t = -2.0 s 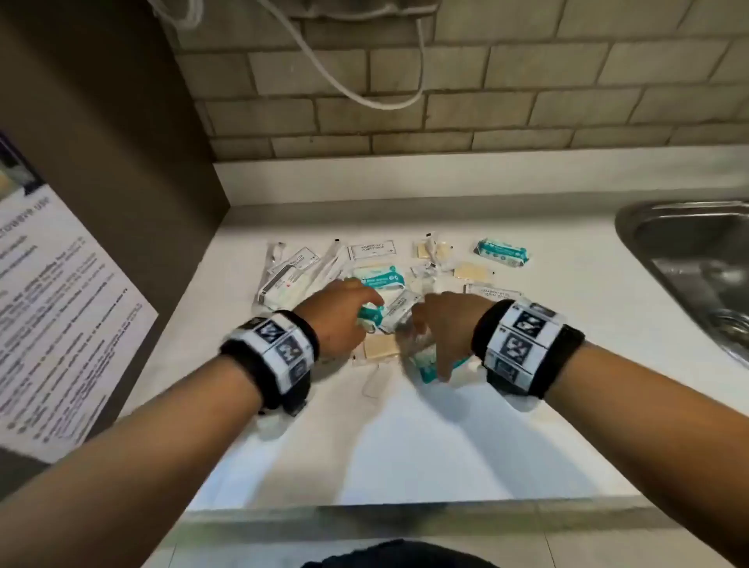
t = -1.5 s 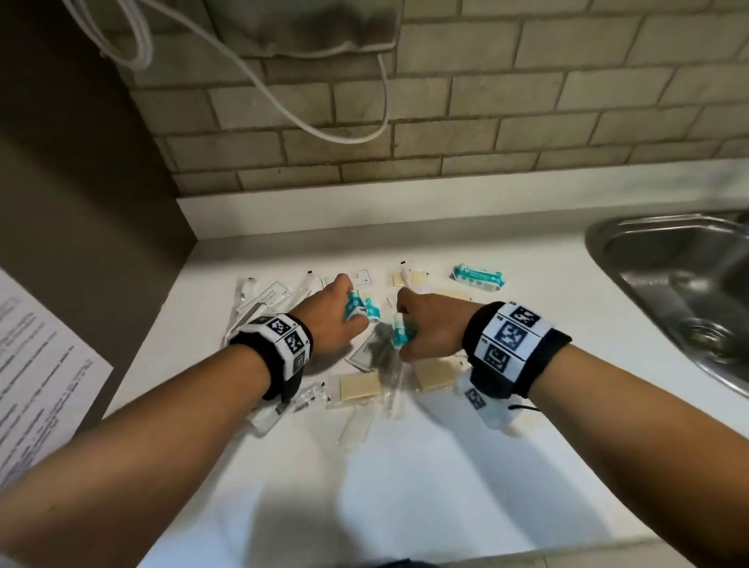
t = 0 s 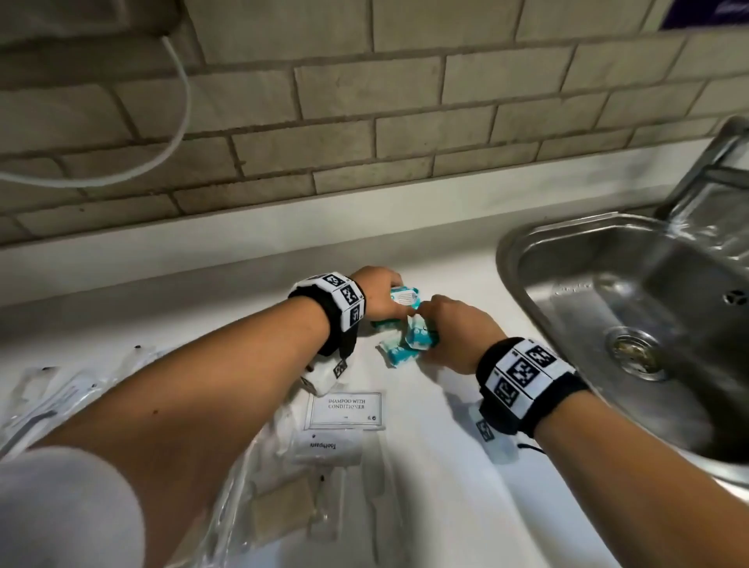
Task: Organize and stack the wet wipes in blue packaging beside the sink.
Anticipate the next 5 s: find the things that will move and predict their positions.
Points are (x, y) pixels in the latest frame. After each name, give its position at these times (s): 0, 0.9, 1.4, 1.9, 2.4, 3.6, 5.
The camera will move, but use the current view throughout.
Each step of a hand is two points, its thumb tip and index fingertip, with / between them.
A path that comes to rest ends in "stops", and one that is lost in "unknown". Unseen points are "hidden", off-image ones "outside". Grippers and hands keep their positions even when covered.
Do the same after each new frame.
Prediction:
teal wet wipe packet: (405, 296) (391, 288) (401, 302) (399, 302) (394, 303) (398, 302) (393, 307)
teal wet wipe packet: (397, 351) (397, 351) (397, 351) (397, 351) (397, 351) (407, 356) (403, 369)
teal wet wipe packet: (420, 334) (410, 386) (410, 381) (415, 384) (426, 383) (413, 385) (416, 408)
left hand: (413, 311)/(398, 300) (385, 282)/(390, 271) (404, 309)/(400, 287) (402, 312)/(396, 285) (377, 281)/(372, 279) (391, 312)/(389, 283) (354, 367)/(357, 341)
right hand: (419, 346)/(417, 326) (421, 402)/(398, 368) (417, 402)/(413, 363) (430, 399)/(408, 371) (407, 359)/(405, 331) (423, 411)/(389, 335) (388, 400)/(396, 383)

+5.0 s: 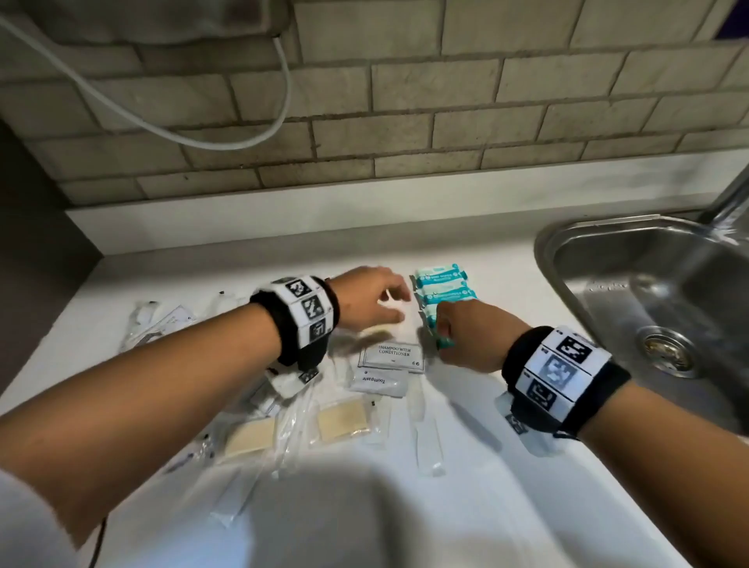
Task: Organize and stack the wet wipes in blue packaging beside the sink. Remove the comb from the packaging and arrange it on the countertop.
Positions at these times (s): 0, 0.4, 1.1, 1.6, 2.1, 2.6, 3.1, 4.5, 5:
white comb in clear wrapper: (426, 433) (435, 435) hidden hidden hidden hidden hidden (279, 293) (321, 255)
white comb in clear wrapper: (238, 492) (238, 492) (238, 492) (238, 492) (238, 492) (238, 492) hidden (189, 278) (289, 290)
white shampoo sachet: (392, 355) (391, 363) (287, 298) hidden hidden hidden hidden hidden hidden
toothbrush in clear wrapper: (293, 427) (293, 427) (293, 427) (293, 427) (280, 367) hidden hidden hidden hidden
left hand: (406, 316)/(408, 298) (378, 381)/(374, 363) (266, 320)/(254, 332) (280, 364)/(268, 364) (268, 387)/(253, 385) (288, 418)/(267, 413) (271, 423)/(246, 417) (180, 235)/(185, 231) (291, 252)/(294, 257)
right hand: (434, 344)/(440, 333) (422, 419)/(435, 401) (373, 394)/(384, 367) (364, 390)/(372, 367) (343, 389)/(359, 350) (322, 365)/(331, 359) (314, 426)/(324, 390) (279, 328)/(283, 328) (323, 285)/(330, 298)

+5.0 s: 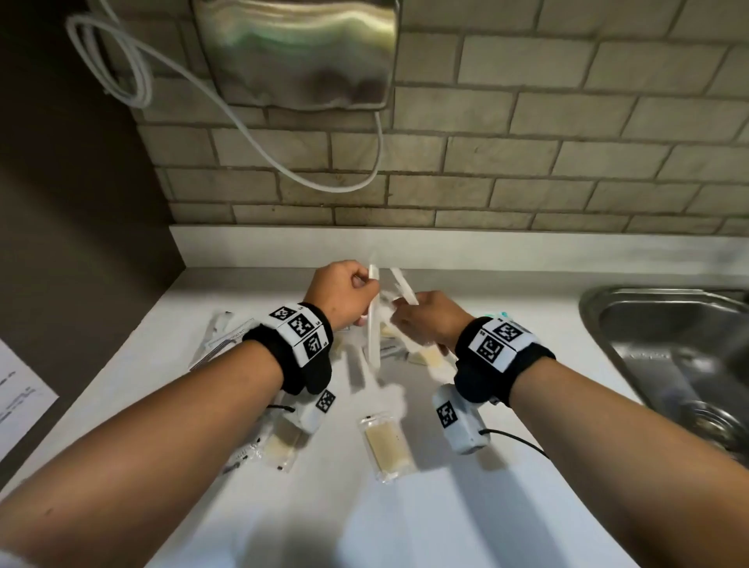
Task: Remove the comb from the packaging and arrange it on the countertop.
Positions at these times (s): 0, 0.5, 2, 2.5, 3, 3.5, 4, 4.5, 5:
white comb in clear wrapper: (404, 287) (417, 285) (473, 277) (428, 317) (431, 334) (439, 319) (438, 373) (444, 377) (447, 341)
white comb in clear wrapper: (373, 314) (413, 294) (464, 273) (418, 342) (428, 375) (416, 352) (404, 375) (403, 375) (430, 373)
white comb in clear wrapper: hidden hidden (449, 270) (402, 318) (399, 340) (404, 330) (417, 370) (411, 379) (428, 369)
wrapped beige soap bar: (387, 446) (387, 446) (387, 446) (387, 446) (339, 438) hidden hidden hidden hidden
left hand: (372, 282)/(377, 286) (391, 278)/(394, 282) (448, 357)/(442, 332) (381, 404)/(388, 365) (343, 435)/(358, 387) (407, 322)/(396, 326) (392, 353)/(390, 362) (405, 330)/(394, 351) (425, 350)/(418, 339)
right hand: (397, 314)/(407, 326) (407, 311)/(408, 304) (462, 293)/(463, 288) (417, 335)/(416, 330) (413, 357)/(422, 353) (426, 336)/(426, 338) (409, 369)/(429, 358) (417, 336)/(426, 360) (441, 341)/(446, 336)

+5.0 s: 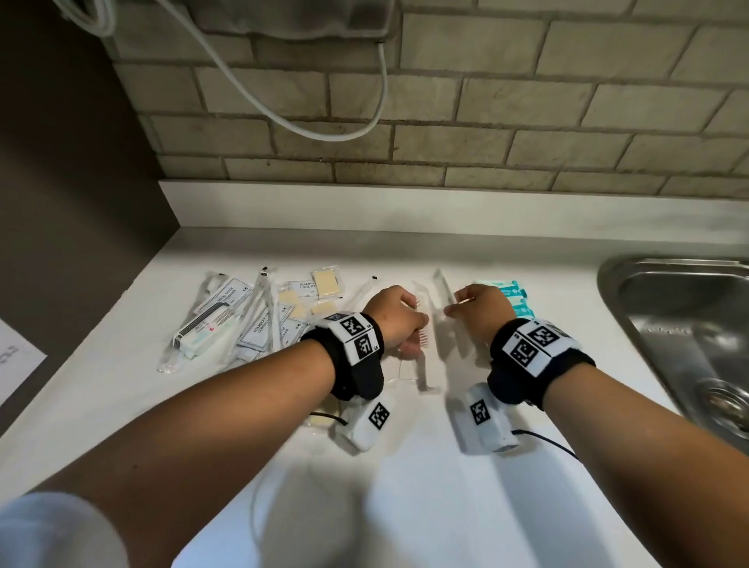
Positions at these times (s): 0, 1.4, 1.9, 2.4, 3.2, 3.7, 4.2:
white comb in clear wrapper: (451, 310) (459, 335) stops
white comb in clear wrapper: (428, 340) (435, 326) stops
white comb in clear wrapper: (408, 357) (415, 318) stops
left hand: (426, 320)/(419, 307) (445, 377)/(445, 350) (446, 376)/(426, 373) (443, 374)/(418, 372) (442, 377)/(416, 372) (443, 377)/(419, 372) (415, 372)/(408, 358)
right hand: (444, 310)/(450, 306) (468, 380)/(462, 374) (451, 378)/(459, 378) (446, 376)/(455, 373) (441, 378)/(453, 374) (443, 379)/(452, 377) (429, 388)/(429, 370)

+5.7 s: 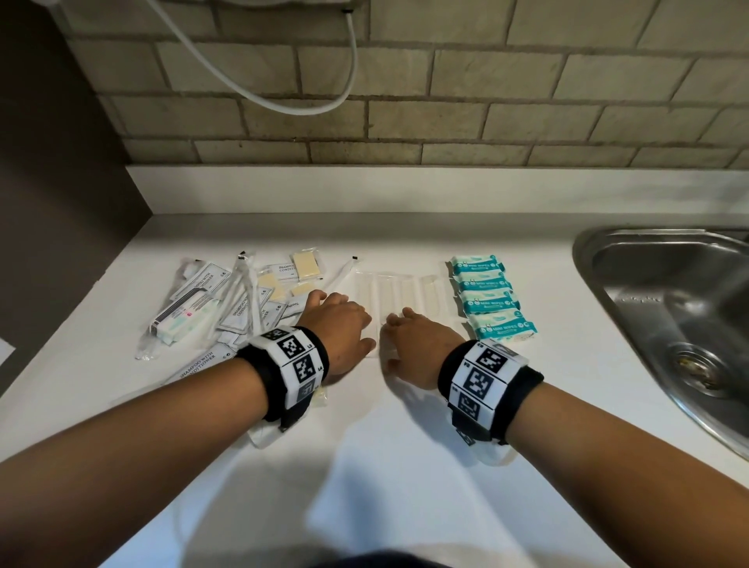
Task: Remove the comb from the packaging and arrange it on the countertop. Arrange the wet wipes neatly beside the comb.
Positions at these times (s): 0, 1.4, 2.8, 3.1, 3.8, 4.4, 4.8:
teal wet wipe packet: (181, 316) (181, 316) (189, 301) (182, 303) (106, 324) (90, 319) (109, 298)
white shampoo sachet: (201, 364) (201, 364) (201, 364) (201, 364) (201, 364) (176, 332) (170, 341)
left hand: (377, 337)/(366, 330) (426, 348)/(416, 342) (208, 323)/(194, 290) (189, 329)/(189, 292) (126, 343)/(116, 312) (117, 327)/(104, 301) (115, 291)/(116, 290)
right hand: (388, 358)/(388, 330) (433, 346)/(423, 344) (240, 305)/(252, 293) (239, 303)/(250, 268) (168, 343)/(174, 313) (178, 343)/(178, 328) (177, 374)/(180, 376)

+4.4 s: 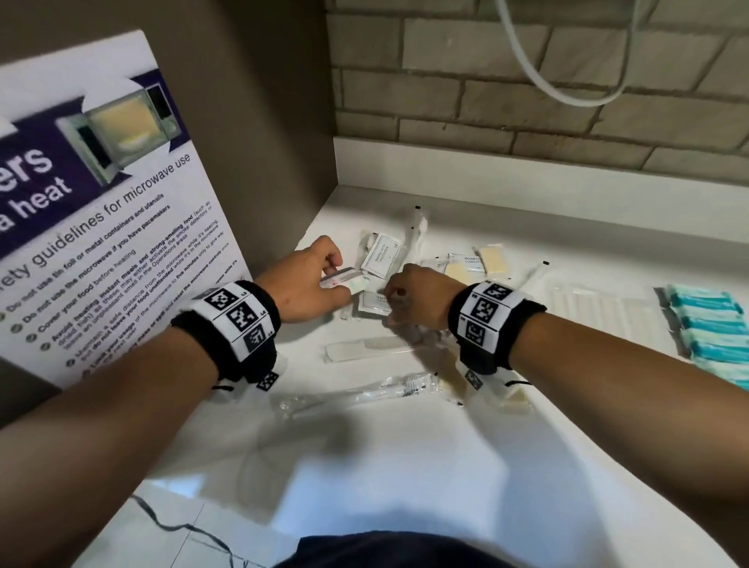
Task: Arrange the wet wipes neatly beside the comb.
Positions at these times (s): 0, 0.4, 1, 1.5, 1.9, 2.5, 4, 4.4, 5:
teal wet wipe packet: (344, 281) (368, 267) (392, 235) (547, 235) (561, 234) (579, 239) hidden hidden (671, 395)
white comb in clear wrapper: (366, 349) (366, 349) (377, 327) (566, 301) (546, 325) (540, 330) (525, 316) (525, 316) hidden
left hand: (350, 291)/(339, 265) (359, 259)/(355, 257) (380, 202)/(382, 208) (533, 213)/(535, 210) (527, 247)/(542, 219) (543, 252)/(555, 225) unknown
right hand: (390, 317)/(388, 301) (388, 346)/(392, 349) (404, 313)/(388, 312) (577, 310)/(561, 315) (550, 319)/(553, 306) (548, 308)/(546, 302) unknown

